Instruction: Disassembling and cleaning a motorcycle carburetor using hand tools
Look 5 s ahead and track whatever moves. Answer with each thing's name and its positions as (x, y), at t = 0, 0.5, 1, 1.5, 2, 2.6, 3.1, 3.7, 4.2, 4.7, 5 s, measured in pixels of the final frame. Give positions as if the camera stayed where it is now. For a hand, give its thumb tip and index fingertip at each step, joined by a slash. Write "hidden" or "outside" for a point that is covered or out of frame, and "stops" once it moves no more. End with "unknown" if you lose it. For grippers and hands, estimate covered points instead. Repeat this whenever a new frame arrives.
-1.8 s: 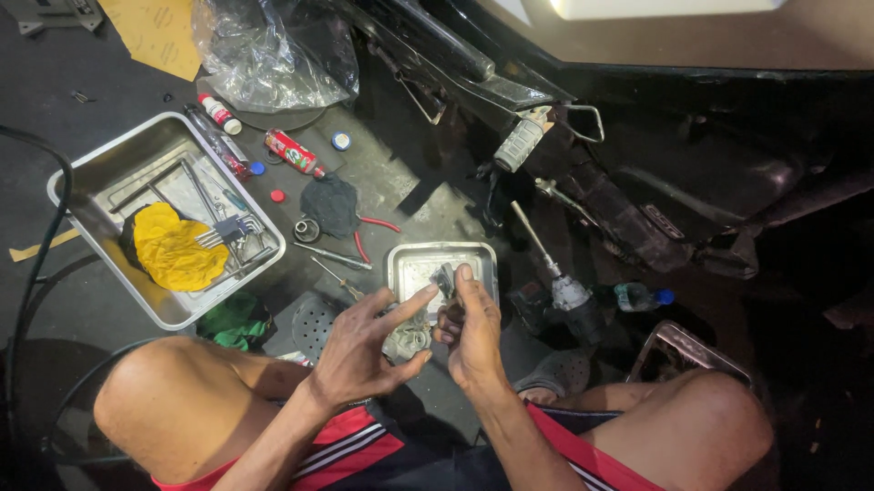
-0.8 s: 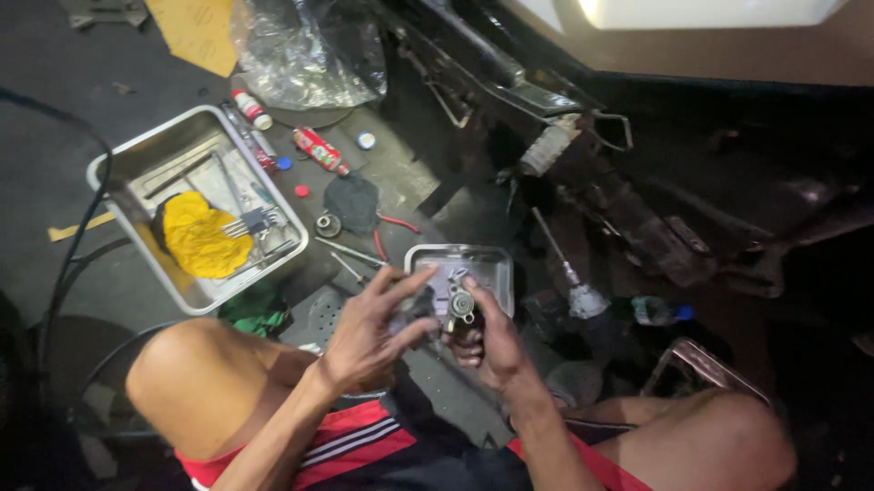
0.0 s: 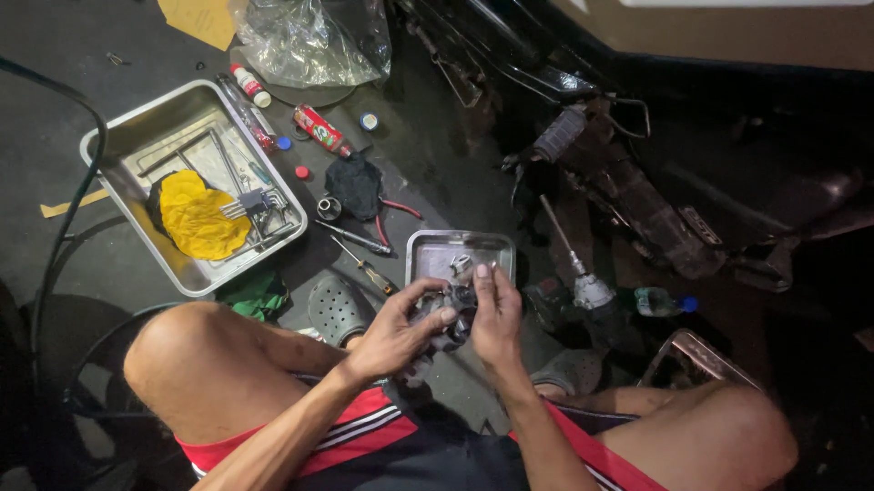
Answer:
small thin metal pin tool: hidden (492, 257) (487, 260) (487, 258) (488, 258) (497, 263) (504, 268) (506, 267) (485, 278) (483, 279) (474, 280)
left hand: (452, 315)/(452, 289) (446, 298)/(446, 293) (445, 297)/(443, 293) (444, 295)/(441, 290) (443, 299)/(442, 291) (448, 318)/(446, 301) (447, 310)/(445, 299) (447, 308)/(445, 295) (441, 315)/(448, 288) (439, 318)/(446, 290) (428, 307)/(433, 282)
right hand: (482, 269)/(464, 277) (488, 270)/(463, 266) (483, 270)/(457, 266) (485, 269)/(459, 264) (483, 270)/(458, 272) (470, 298)/(467, 290) (481, 278)/(476, 282) (486, 274)/(481, 278) (500, 273)/(490, 267) (498, 275)/(487, 269) (489, 275)/(479, 268)

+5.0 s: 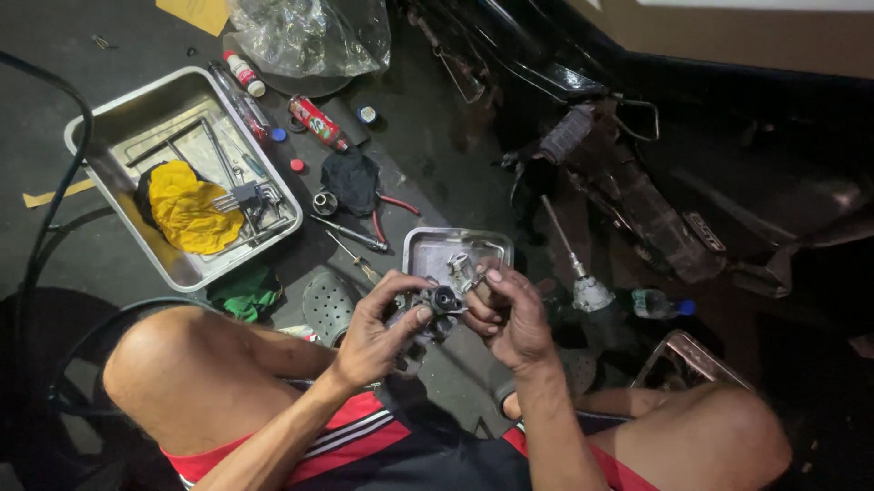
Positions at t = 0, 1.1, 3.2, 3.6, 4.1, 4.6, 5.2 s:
gray metal carburetor body: (427, 314) (419, 306) (374, 299) (420, 258) (512, 295) (486, 319) (439, 285)
small thin metal pin tool: (475, 281) hidden (343, 179) (503, 224) (566, 263) (550, 261) (532, 258)
left hand: (429, 308)/(434, 283) (426, 302)/(424, 281) (324, 305)/(323, 284) (387, 211)/(423, 203) (529, 341)/(507, 241) (508, 350)/(496, 278) (464, 314)/(444, 232)
right hand: (490, 276)/(480, 269) (460, 285)/(455, 277) (336, 186)/(340, 184) (505, 237)/(501, 238) (539, 308)/(544, 267) (515, 290)/(512, 284) (523, 280)/(506, 275)

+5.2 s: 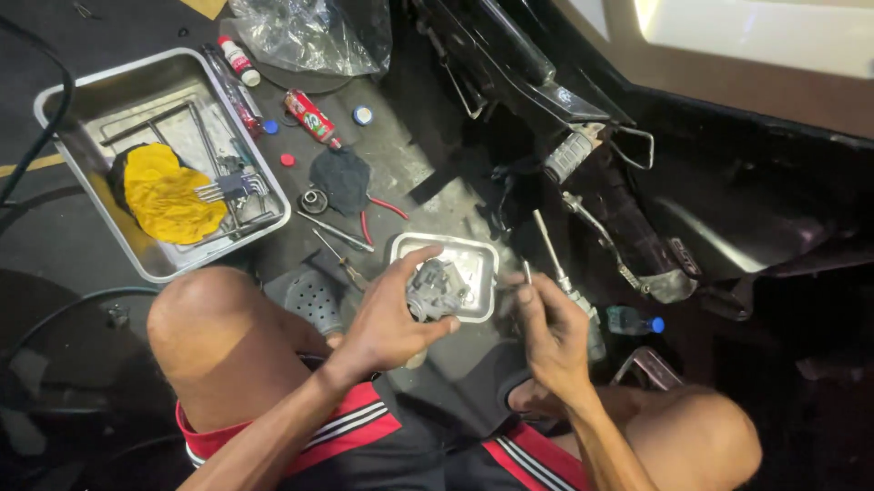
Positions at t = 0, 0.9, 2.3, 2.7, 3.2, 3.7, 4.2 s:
gray metal carburetor body: (433, 293) (444, 332) (409, 298) (331, 266) (423, 267) (439, 273) (427, 272)
black and yellow screwdriver: (343, 262) (343, 262) (343, 262) (385, 283) (514, 346) (503, 346) (499, 350)
small thin metal pin tool: (527, 273) (483, 312) hidden hidden hidden hidden hidden
left hand: (456, 324)/(441, 241) (407, 314)/(485, 284) (381, 312)/(431, 267) (364, 276)/(337, 211) (451, 288)/(419, 219) (465, 295)/(449, 238) (461, 288)/(435, 236)
right hand: (518, 294)/(500, 287) (512, 333)/(503, 320) (358, 271)/(372, 256) (405, 269)/(397, 266) (522, 383)/(533, 332) (512, 381)/(511, 328) (519, 373)/(512, 323)

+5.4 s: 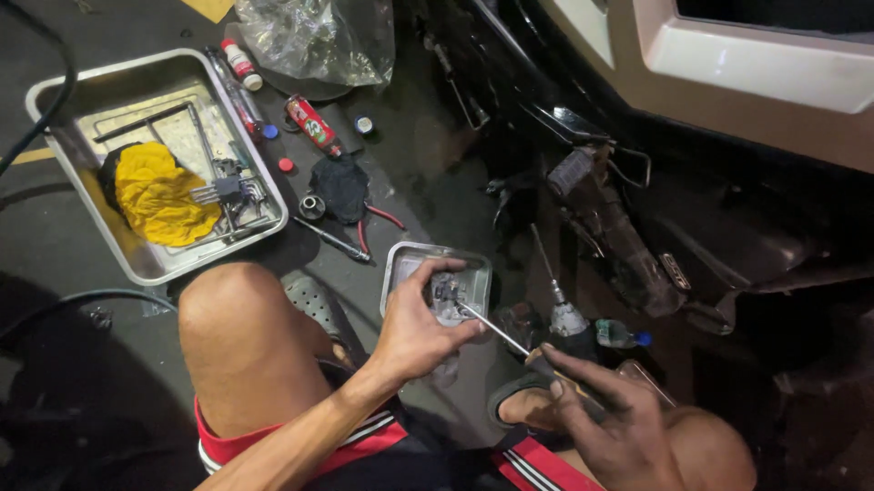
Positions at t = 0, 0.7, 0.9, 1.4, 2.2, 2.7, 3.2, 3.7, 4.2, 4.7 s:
gray metal carburetor body: (447, 303) (444, 307) (446, 308) (465, 314) (460, 306) (463, 314) (453, 303) (454, 302) (451, 298) (449, 293)
black and yellow screwdriver: (538, 361) (544, 358) (542, 359) (576, 360) (557, 368) (561, 356) (535, 367) (553, 360) (543, 361) (519, 370)
left hand: (480, 324)/(464, 268) (474, 321)/(462, 271) (474, 325)/(466, 273) (482, 344)/(453, 250) (485, 339)/(462, 270) (480, 351)/(482, 271) (474, 336)/(464, 252) (471, 329)/(462, 251) (465, 321)/(457, 247) (475, 314)/(450, 238)
right hand: (554, 382)/(547, 350) (560, 378)/(545, 348) (557, 381)/(541, 350) (597, 386)/(583, 350) (577, 397)/(565, 355) (582, 379)/(560, 347) (554, 386)/(540, 358) (579, 379)/(553, 349) (568, 381)/(548, 346) (535, 399)/(533, 353)

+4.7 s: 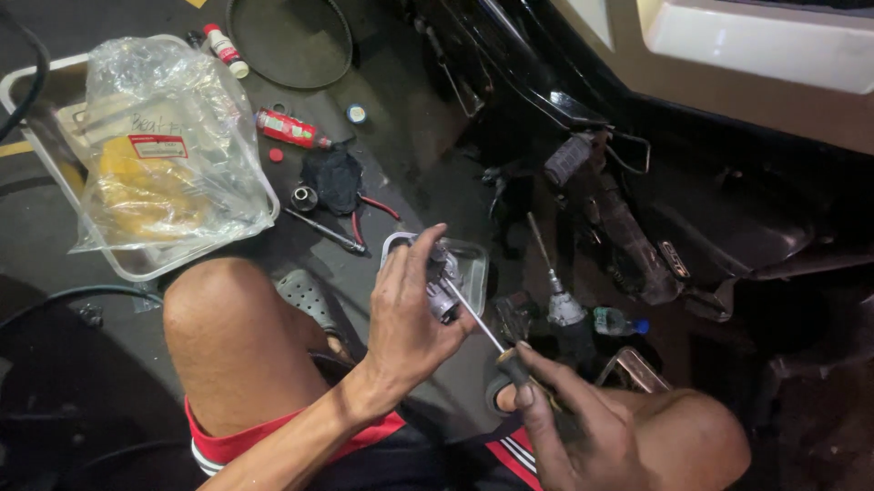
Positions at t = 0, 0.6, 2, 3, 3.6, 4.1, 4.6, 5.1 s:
gray metal carburetor body: (440, 284) (446, 287) (467, 313) (468, 317) (456, 297) stops
black and yellow screwdriver: (511, 361) (531, 360) (575, 376) (555, 375) (536, 385) (511, 387) (525, 384) (522, 376)
left hand: (467, 304)/(440, 227) (468, 303)/(436, 217) (476, 349)/(480, 264) (483, 359)/(476, 278) (483, 325)/(453, 251) (477, 316)/(439, 256) (487, 322)/(445, 259) (472, 318)/(452, 264)
right hand: (528, 390)/(526, 344) (551, 384)/(540, 347) (588, 421)/(586, 372) (561, 407)/(563, 369) (557, 436)/(546, 368) (519, 425)/(516, 374) (528, 424)/(530, 377) (524, 412)/(531, 367)

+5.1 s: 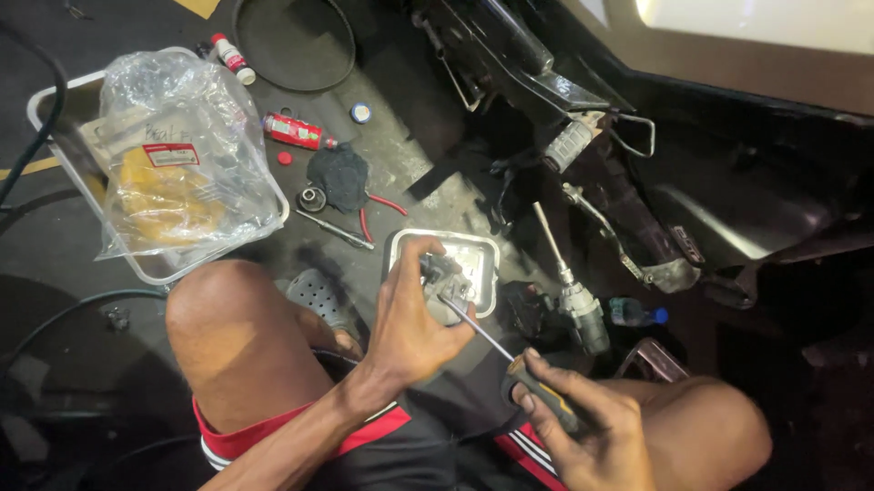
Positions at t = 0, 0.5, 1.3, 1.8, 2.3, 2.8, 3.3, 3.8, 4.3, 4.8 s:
gray metal carburetor body: (442, 286) (443, 287) (449, 288) (450, 293) (447, 289) (459, 312) (459, 319) (460, 326) stops
black and yellow screwdriver: (519, 367) (503, 372) (513, 361) (512, 365) (526, 371) (551, 382) (555, 383) (553, 382) (540, 388) (540, 393)
left hand: (467, 310)/(443, 255) (462, 305)/(442, 257) (461, 322)/(457, 266) (459, 326)/(461, 273) (456, 321)/(444, 253) (469, 342)/(455, 270) (471, 351)/(491, 285) (468, 354)/(498, 307) (463, 363)/(502, 311) (465, 362)/(510, 302)
right hand: (522, 403)/(529, 358) (505, 398)/(515, 365) (517, 392)/(518, 354) (511, 391)/(517, 357) (530, 401)/(533, 364) (557, 422)/(561, 375) (566, 423)/(566, 370) (561, 425)/(560, 357) (554, 424)/(543, 377) (550, 412)/(523, 379)

